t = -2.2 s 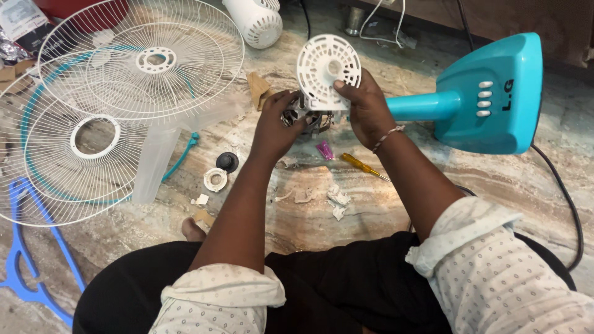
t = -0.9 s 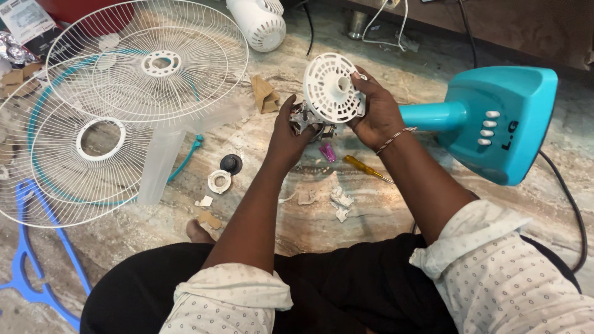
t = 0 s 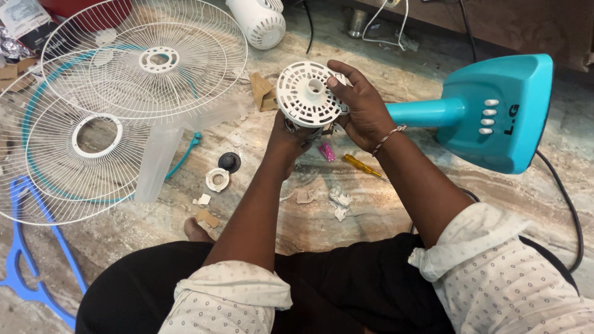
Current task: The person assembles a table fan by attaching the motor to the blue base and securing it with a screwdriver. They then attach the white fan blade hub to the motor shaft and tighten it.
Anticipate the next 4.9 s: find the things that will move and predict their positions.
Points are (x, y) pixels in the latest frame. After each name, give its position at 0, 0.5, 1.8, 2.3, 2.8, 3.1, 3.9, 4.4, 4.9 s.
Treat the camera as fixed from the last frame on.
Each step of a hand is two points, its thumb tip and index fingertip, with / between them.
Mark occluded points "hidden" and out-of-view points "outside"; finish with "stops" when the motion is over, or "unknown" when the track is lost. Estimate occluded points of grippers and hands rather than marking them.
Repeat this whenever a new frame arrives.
white round slotted motor cover: (311, 93) (309, 97) (312, 94) (312, 99) (313, 100) (311, 102) (307, 114) (310, 118) (310, 119)
turquoise fan base with motor: (455, 110) (456, 109) (458, 106) (458, 107) (456, 107) (453, 102) (456, 108) (456, 120) (461, 121)
left hand: (314, 125)/(296, 108) (312, 115)/(300, 99) (319, 114)/(300, 95) (324, 119)/(314, 111) (297, 116)/(300, 109) (291, 101)/(301, 107) (292, 106)/(302, 112) (296, 106)/(308, 110) (298, 114)/(308, 118)
right hand: (332, 80)/(329, 65) (329, 81)/(322, 68) (329, 89)/(325, 69) (322, 104)/(325, 77) (317, 107)/(321, 79) (314, 114)/(324, 84) (322, 121)/(323, 102) (321, 124)/(321, 98) (317, 133)/(322, 97)

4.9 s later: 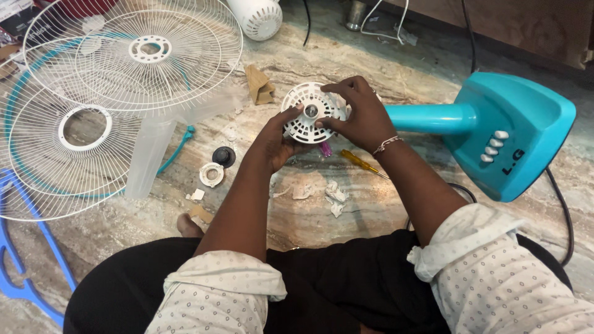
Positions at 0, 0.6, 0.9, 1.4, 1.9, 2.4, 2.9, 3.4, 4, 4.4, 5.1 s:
right hand: (318, 128)/(323, 91) (316, 129)/(324, 93) (318, 150)/(323, 93) (322, 147)/(325, 95) (317, 150)/(323, 93) (317, 151)/(325, 94) (318, 151)/(325, 94) (317, 151)/(326, 94) (317, 151)/(327, 93) (317, 142)/(331, 127) (278, 188)/(278, 186)

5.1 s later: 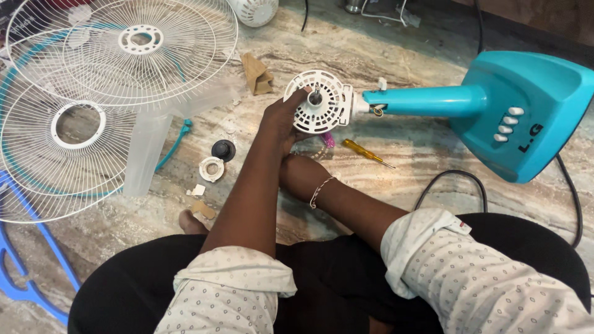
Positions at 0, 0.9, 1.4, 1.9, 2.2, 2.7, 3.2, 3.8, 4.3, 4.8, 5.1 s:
yellow-handled screwdriver: (365, 152) (365, 152) (365, 152) (365, 152) (365, 152) (365, 152) (365, 152) (365, 152) (365, 154) (351, 77) (347, 67)
right hand: (281, 179)/(281, 178) (334, 141)/(332, 142) (334, 99)/(337, 97) (331, 102)/(333, 98) (332, 102)/(335, 97) (333, 100)/(338, 96) (331, 99)/(335, 98) (354, 109)/(360, 124) (352, 152)/(354, 141) (339, 83)/(337, 65) (340, 68)/(345, 47)

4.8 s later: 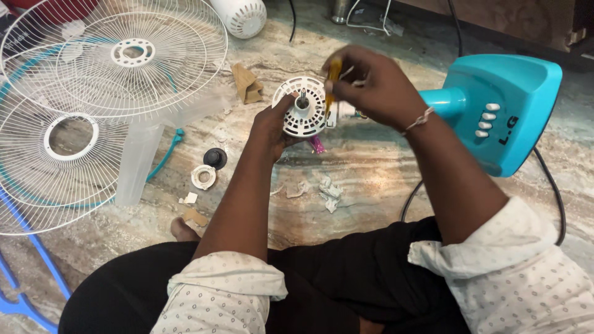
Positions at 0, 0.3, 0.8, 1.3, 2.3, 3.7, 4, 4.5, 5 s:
yellow-handled screwdriver: (331, 85) (328, 75) (327, 77) (320, 83) stops
right hand: (325, 91)/(323, 74) (326, 77)/(330, 57) (322, 79)/(329, 59) (315, 93)/(307, 60) (313, 95)/(302, 65) (312, 96)/(300, 66) (314, 94)/(300, 65) (314, 91)/(307, 68) (318, 91)/(312, 64)

